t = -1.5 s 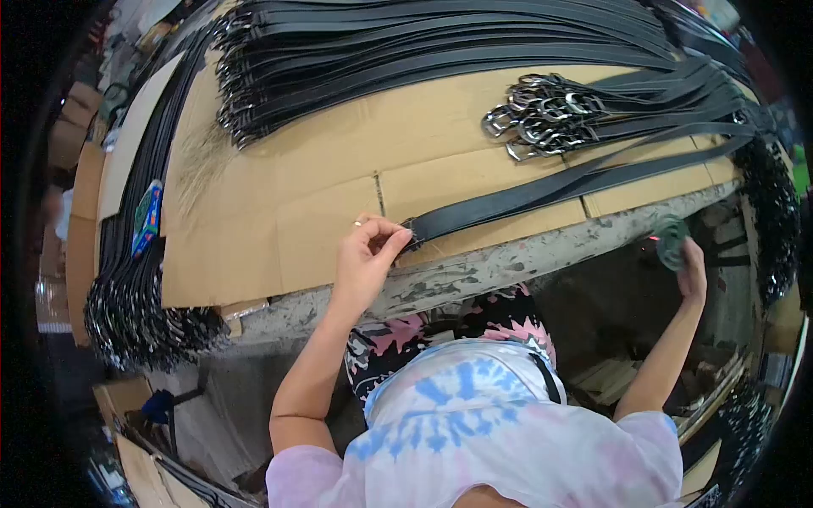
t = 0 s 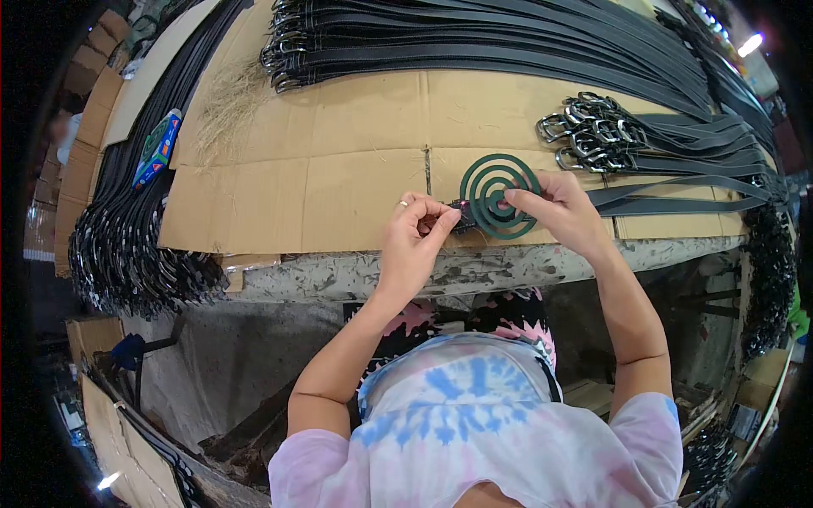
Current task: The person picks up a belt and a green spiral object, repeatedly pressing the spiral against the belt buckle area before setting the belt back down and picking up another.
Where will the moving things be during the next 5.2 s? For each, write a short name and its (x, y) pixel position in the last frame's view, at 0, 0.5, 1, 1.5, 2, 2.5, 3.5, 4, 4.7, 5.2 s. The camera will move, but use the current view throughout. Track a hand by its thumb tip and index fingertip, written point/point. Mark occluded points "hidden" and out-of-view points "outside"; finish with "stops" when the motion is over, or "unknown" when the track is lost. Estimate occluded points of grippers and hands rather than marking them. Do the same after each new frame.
green spiral mosquito coil: (500, 197) (506, 206) (507, 215) (496, 223) (484, 224) (511, 192) (480, 199) (493, 180) (512, 188) (521, 191)
left hand: (455, 213)/(449, 219) (455, 221)/(449, 224) (457, 222)/(450, 224) (439, 219)/(435, 219) (438, 218)/(434, 221) (452, 224)/(436, 187) (430, 197)/(422, 202) (438, 222)/(430, 211) (429, 189)/(431, 198) (464, 194)/(453, 193)
right hand: (510, 196)/(506, 203) (517, 205)/(508, 206) (515, 217)/(503, 210) (506, 226)/(494, 219) (494, 228)/(488, 225) (527, 191)/(511, 187) (487, 195)/(486, 202) (503, 176)/(496, 181) (526, 188)/(512, 188) (537, 193)/(524, 190)

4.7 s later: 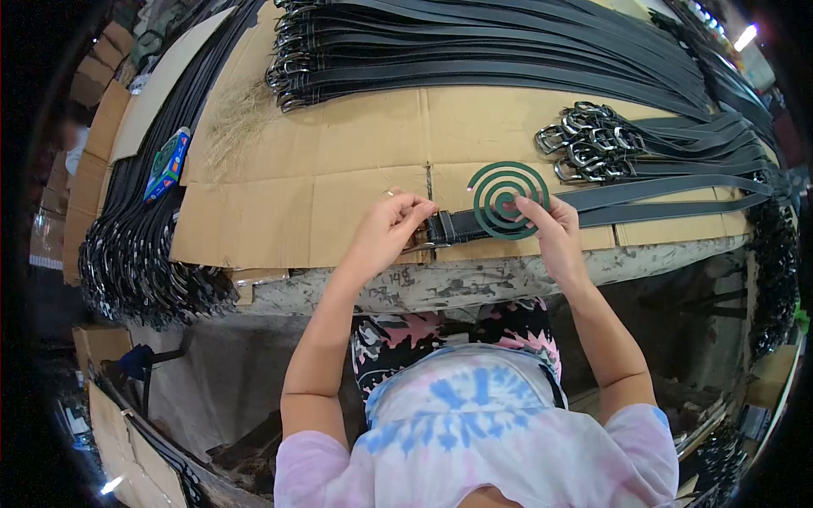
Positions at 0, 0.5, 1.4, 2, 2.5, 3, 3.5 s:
green spiral mosquito coil: (509, 201) (518, 203) (486, 215) (566, 205) (624, 243) (634, 186) (762, 199)
pair of black buckled belts: (594, 206) (595, 206) (590, 207) (608, 204) (621, 209) (645, 219) (531, 162)
left hand: (429, 205)/(432, 213) (464, 208)/(454, 207) (442, 207)/(436, 212) (457, 230)/(453, 194) (487, 236)/(479, 218) (488, 256)/(494, 211) (239, 173)/(254, 124)
right hand: (523, 201)/(510, 201) (533, 205)/(521, 202) (495, 217)/(491, 218) (584, 207)/(570, 203) (640, 250)/(619, 239) (646, 200)/(626, 188) (760, 206)/(752, 195)

